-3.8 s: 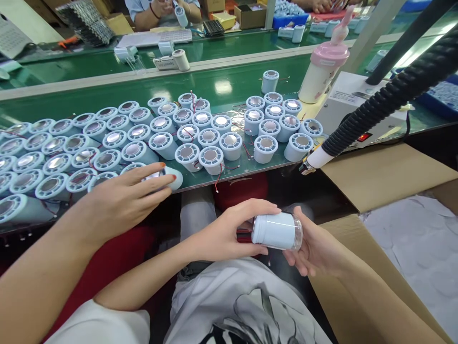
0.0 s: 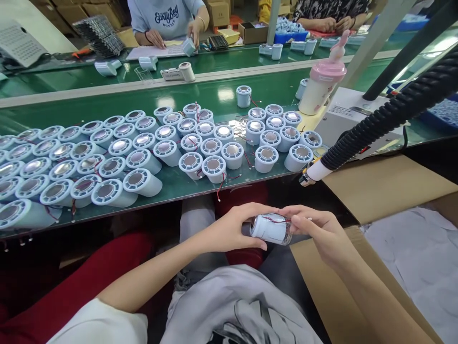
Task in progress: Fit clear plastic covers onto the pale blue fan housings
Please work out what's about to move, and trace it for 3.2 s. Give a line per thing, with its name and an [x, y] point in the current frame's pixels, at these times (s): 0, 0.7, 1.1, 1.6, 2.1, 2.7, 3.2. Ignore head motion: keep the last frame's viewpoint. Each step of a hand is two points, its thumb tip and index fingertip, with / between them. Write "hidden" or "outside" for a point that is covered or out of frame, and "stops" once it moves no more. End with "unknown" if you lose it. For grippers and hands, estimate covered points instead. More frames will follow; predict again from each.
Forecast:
pale blue fan housing: [269, 228] [290, 195] [283, 193] [281, 209] [282, 233] [281, 239] [281, 241]
clear plastic cover: [281, 230] [303, 200] [296, 197] [298, 212] [303, 235] [301, 242] [303, 247]
left hand: [271, 252]/[279, 212] [299, 194]/[296, 183] [289, 198]/[287, 177] [285, 223]/[291, 192] [281, 259]/[297, 211] [278, 270]/[296, 219] [275, 272]/[298, 223]
right hand: [290, 218]/[290, 234] [300, 211]/[307, 198] [295, 209]/[301, 195] [295, 227]/[298, 210] [304, 248]/[300, 222] [308, 234]/[296, 225] [307, 221]/[292, 244]

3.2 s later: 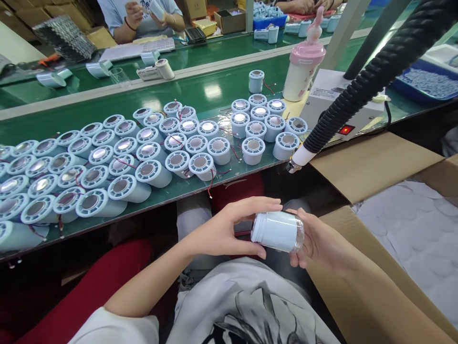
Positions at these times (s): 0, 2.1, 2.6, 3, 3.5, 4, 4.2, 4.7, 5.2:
pale blue fan housing: [276, 231] [275, 70] [275, 70] [275, 70] [275, 70] [275, 70] [275, 70] [275, 70] hidden
pale blue fan housing: [152, 173] [152, 173] [150, 181] [194, 212] [258, 242] [258, 226] [261, 224] stops
clear plastic cover: hidden hidden hidden hidden [284, 224] [278, 227] [273, 225] [275, 225] [278, 227]
left hand: [267, 262]/[284, 211] [196, 83]/[192, 79] [169, 185]/[146, 185] [176, 198]/[196, 201] [268, 251]/[271, 228] [268, 251]/[270, 213] [270, 251]/[271, 212] [266, 246]/[271, 209] [264, 254]/[270, 204]

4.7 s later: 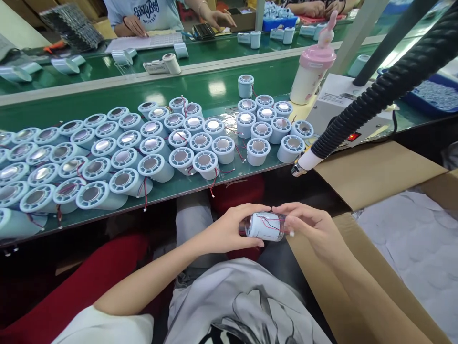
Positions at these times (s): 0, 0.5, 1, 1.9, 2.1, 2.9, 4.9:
pale blue fan housing: [265, 226] [266, 228] [266, 231] [276, 202] [286, 185] [274, 226] [266, 219]
clear plastic cover: [277, 227] [280, 230] [280, 233] [288, 209] [295, 193] [292, 232] [282, 228]
left hand: [266, 249]/[273, 211] [266, 257]/[273, 207] [262, 261]/[273, 207] [277, 211]/[279, 179] [293, 186]/[293, 168] [268, 259]/[282, 204] unknown
right hand: [283, 220]/[283, 231] [281, 247]/[279, 221] [282, 238]/[277, 218] [289, 194]/[278, 202] [297, 182]/[282, 188] [299, 215]/[287, 220] [302, 236]/[291, 207]

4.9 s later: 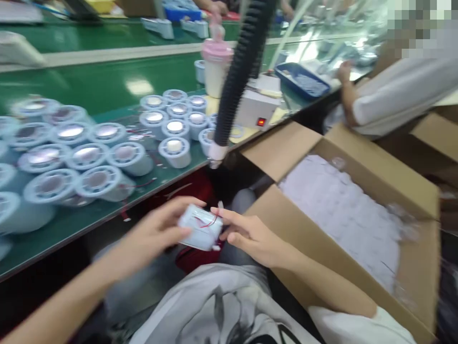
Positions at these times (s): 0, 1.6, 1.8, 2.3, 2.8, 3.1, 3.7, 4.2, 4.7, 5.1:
pale blue fan housing: [200, 228] [224, 49] [224, 49] hidden hidden hidden hidden hidden hidden hidden
pale blue fan housing: [104, 183] [91, 214] [159, 245] [193, 250] [205, 239] [205, 241] [205, 249] [205, 240] [207, 179] [200, 232]
clear plastic cover: hidden [257, 210] [216, 239] [223, 238] [218, 234] [220, 236] [220, 243] [220, 237] [217, 183] [215, 230]
right hand: [231, 232]/[221, 207] [261, 201]/[243, 203] [224, 253]/[204, 236] [220, 252]/[221, 254] [220, 229]/[225, 234] [225, 254]/[215, 233] [223, 254]/[217, 229] [222, 239]/[217, 220] [218, 186]/[220, 175] [218, 249]/[216, 224]

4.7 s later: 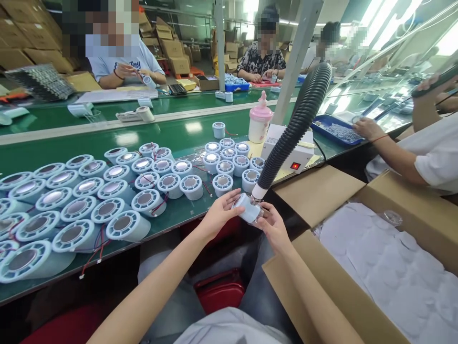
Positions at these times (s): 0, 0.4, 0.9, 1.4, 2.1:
pale blue fan housing: [248, 208] [239, 258] [226, 333] outside outside
clear plastic cover: [255, 214] [252, 260] [245, 337] outside outside
left hand: [248, 207]/[244, 189] [238, 288]/[244, 237] outside/[235, 301] outside outside
right hand: [257, 217]/[258, 206] [253, 282]/[253, 254] outside/[244, 305] outside/[221, 337] [214, 311]/outside

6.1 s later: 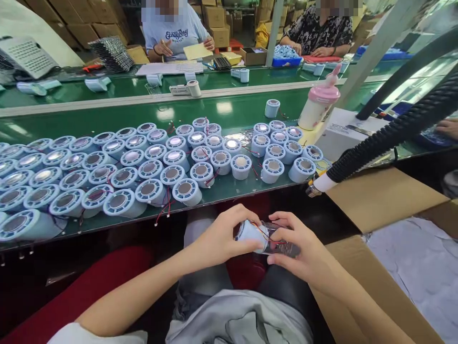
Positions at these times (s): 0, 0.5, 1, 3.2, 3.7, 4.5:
pale blue fan housing: [252, 237] [263, 240] [264, 243] hidden hidden hidden
pale blue fan housing: [152, 193] [152, 193] [152, 193] hidden [91, 232] [186, 341]
clear plastic cover: hidden hidden hidden [217, 299] [219, 292] [225, 279]
left hand: [263, 248]/[263, 229] [266, 267]/[270, 222] [265, 275]/[271, 220] outside [139, 222]/[116, 212] [206, 294]/[219, 302]
right hand: [271, 247]/[271, 250] [283, 236]/[282, 241] [279, 263]/[275, 234] [223, 290]/[228, 281] unknown

